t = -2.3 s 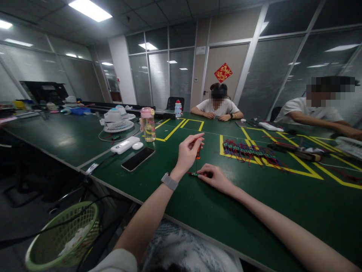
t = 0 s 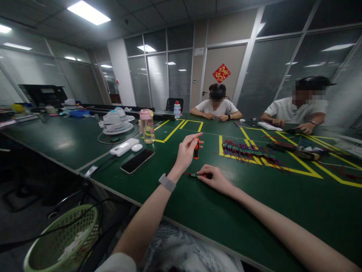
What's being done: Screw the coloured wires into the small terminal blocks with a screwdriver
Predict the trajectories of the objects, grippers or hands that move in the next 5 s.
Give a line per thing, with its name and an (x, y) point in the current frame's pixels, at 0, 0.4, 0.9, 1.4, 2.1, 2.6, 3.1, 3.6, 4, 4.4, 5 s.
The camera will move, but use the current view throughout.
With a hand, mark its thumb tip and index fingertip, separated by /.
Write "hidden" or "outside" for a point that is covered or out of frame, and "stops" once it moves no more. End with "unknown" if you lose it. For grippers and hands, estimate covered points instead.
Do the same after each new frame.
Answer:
left hand: (199, 139)/(203, 135) (198, 140)/(204, 133) (201, 141)/(204, 133) (202, 142)/(203, 135) (200, 141)/(202, 132) (203, 142)/(204, 135) (204, 144)/(204, 137) (201, 142)/(204, 134) (202, 143)/(204, 134) stops

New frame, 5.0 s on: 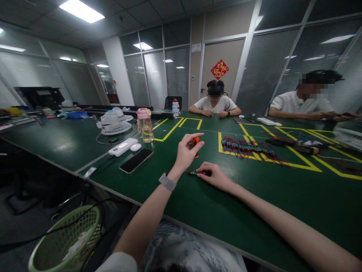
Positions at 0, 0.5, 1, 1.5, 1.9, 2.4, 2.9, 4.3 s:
orange and black screwdriver: (196, 154) (197, 154) (198, 153) (196, 153) (196, 154) (197, 153) (197, 154) (183, 147)
left hand: (203, 142)/(203, 134) (201, 140)/(204, 133) (202, 141)/(203, 131) (200, 140)/(202, 131) (199, 139)/(202, 134) (201, 141)/(204, 132) (201, 141)/(202, 131) (195, 149)/(196, 148)

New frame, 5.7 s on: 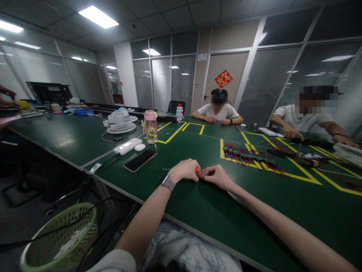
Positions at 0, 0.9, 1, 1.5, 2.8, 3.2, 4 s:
orange and black screwdriver: (182, 169) (183, 169) (182, 167) (179, 149) (178, 154) stops
small terminal block with coloured wires: (201, 176) (203, 174) (202, 175) (201, 176) (278, 189) stops
left hand: (197, 180)/(200, 177) (199, 181)/(201, 175) (197, 179)/(201, 172) (195, 148)/(196, 147) (192, 147)/(193, 150) stops
right hand: (203, 178)/(202, 180) (204, 175)/(205, 177) (204, 175)/(204, 177) (202, 174)/(202, 176) (285, 192)/(284, 192) (284, 195)/(283, 194) (284, 194)/(284, 195)

